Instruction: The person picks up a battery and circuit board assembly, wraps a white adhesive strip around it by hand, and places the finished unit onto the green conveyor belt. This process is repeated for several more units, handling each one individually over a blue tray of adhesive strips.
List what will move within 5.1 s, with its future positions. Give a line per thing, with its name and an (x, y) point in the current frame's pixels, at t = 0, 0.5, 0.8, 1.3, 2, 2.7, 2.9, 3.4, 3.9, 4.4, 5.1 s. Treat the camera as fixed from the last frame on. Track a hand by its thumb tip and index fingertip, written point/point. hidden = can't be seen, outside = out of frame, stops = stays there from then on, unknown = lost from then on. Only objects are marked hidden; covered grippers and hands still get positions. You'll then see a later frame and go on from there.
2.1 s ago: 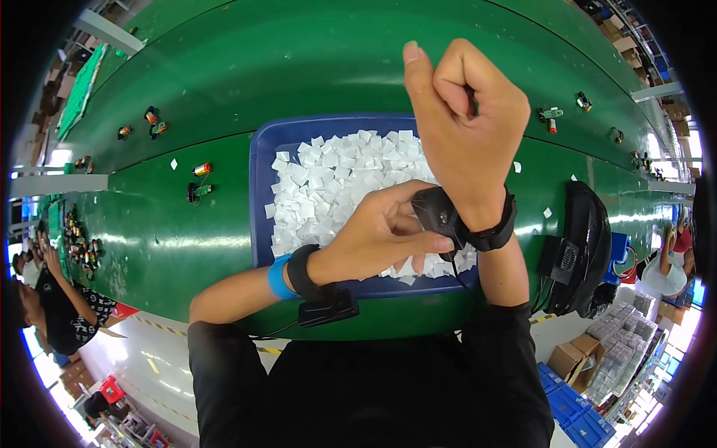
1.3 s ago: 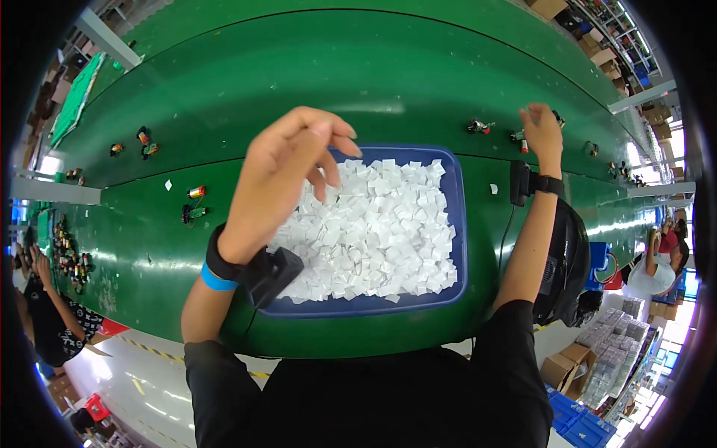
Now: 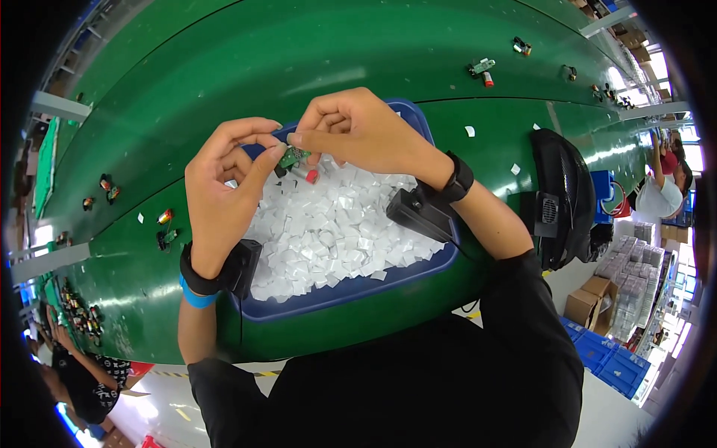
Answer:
battery and circuit board assembly: (297, 162) (277, 152) (264, 130) (259, 138) (288, 158) (260, 182) (258, 184) (245, 184) (220, 172) (229, 175) (260, 193)
white adhesive strip backing: hidden hidden (296, 136) (319, 121) hidden hidden hidden hidden hidden hidden hidden
left hand: (275, 150)/(268, 127) (286, 148)/(293, 157) (274, 135)/(280, 129) (282, 150)/(282, 128) (292, 171)/(286, 161) (268, 151)/(293, 144) (278, 166)/(298, 147) (293, 189)/(300, 152) (278, 168)/(270, 120) (286, 181)/(274, 134) (299, 202)/(303, 182)
right hand: (296, 143)/(301, 148) (309, 157)/(312, 150) (312, 136)/(317, 126) (333, 122)/(334, 109) (316, 165)/(308, 141) (317, 188)/(306, 163) (319, 195)/(307, 170) (314, 175)/(305, 159) (304, 173)/(306, 150) (305, 166)/(303, 148) (323, 208)/(293, 185)

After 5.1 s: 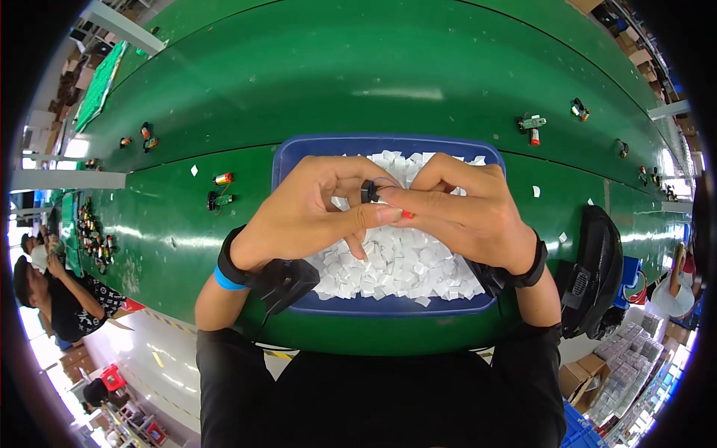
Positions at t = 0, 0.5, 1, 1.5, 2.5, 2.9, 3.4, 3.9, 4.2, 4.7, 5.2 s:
battery and circuit board assembly: (383, 198) (273, 100) (215, 134) stops
battery and circuit board assembly: (531, 127) (531, 127) (388, 140) (364, 149) (369, 160) (378, 191) (387, 183) (382, 193) (368, 189) (381, 173) (401, 179)
left hand: (391, 214)/(394, 196) (285, 97)/(280, 89) (335, 105)/(338, 112) (385, 171)/(391, 158) (376, 171)/(376, 161) (378, 186)/(374, 171) (385, 201)/(390, 170) (382, 204)/(394, 171) (382, 186)/(395, 157) (389, 182)/(397, 151) (394, 192)/(396, 150)
right hand: (405, 225)/(390, 197) (528, 119)/(535, 106) (434, 139)/(428, 126) (412, 174)/(409, 166) (432, 143)/(427, 118) (408, 195)/(396, 163) (419, 186)/(426, 167) (413, 204)/(422, 193) (417, 201)/(410, 191) (426, 181)/(442, 158) (419, 187)/(416, 175)

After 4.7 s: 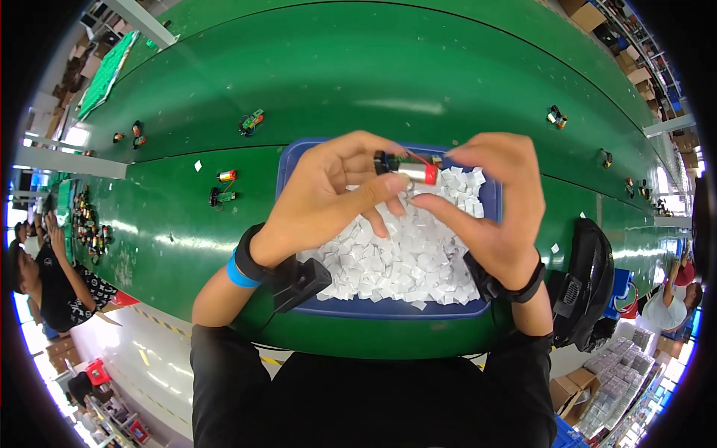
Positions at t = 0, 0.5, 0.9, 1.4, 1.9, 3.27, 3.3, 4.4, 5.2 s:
battery and circuit board assembly: (406, 168) (426, 173) (388, 122) (236, 113) stops
battery and circuit board assembly: (556, 116) (556, 116) (556, 116) (556, 116) (424, 159) (403, 160) (405, 163) (410, 197) (408, 198)
left hand: (400, 183)/(407, 155) (402, 193)/(408, 154) (378, 130)/(384, 126) (246, 74)/(236, 62) (352, 128)/(362, 120) (389, 180)/(389, 164) (387, 179)/(389, 163) (396, 192)/(411, 191) (401, 217)/(423, 182)
right hand: (434, 184)/(450, 163) (427, 188)/(424, 178) (435, 157)/(436, 153) (550, 121)/(562, 120) (454, 162)/(450, 144) (445, 188)/(442, 174) (446, 185)/(442, 170) (426, 221)/(429, 212) (439, 213)/(441, 204)

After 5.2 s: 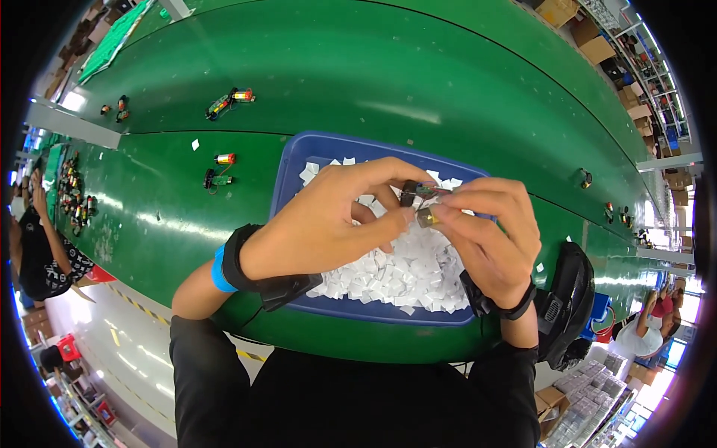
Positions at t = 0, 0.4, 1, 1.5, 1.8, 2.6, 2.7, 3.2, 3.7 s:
battery and circuit board assembly: (422, 202) (430, 202) (430, 189) (432, 197) (428, 201) (317, 90) (294, 94) (290, 110) (290, 110)
left hand: (403, 219)/(427, 188) (420, 228)/(433, 185) (419, 210)/(425, 175) (417, 220)/(425, 176) (420, 217)/(425, 187) (329, 96)/(320, 88) (307, 96)/(296, 87) (363, 159)/(364, 153) (354, 158)/(350, 146)
right hand: (439, 219)/(445, 211) (448, 214)/(452, 200) (461, 217)/(484, 204) (438, 218)/(438, 207) (431, 225)/(438, 204) (428, 210)/(430, 176) (430, 214)/(428, 187) (443, 212)/(444, 202) (453, 206)/(455, 195)

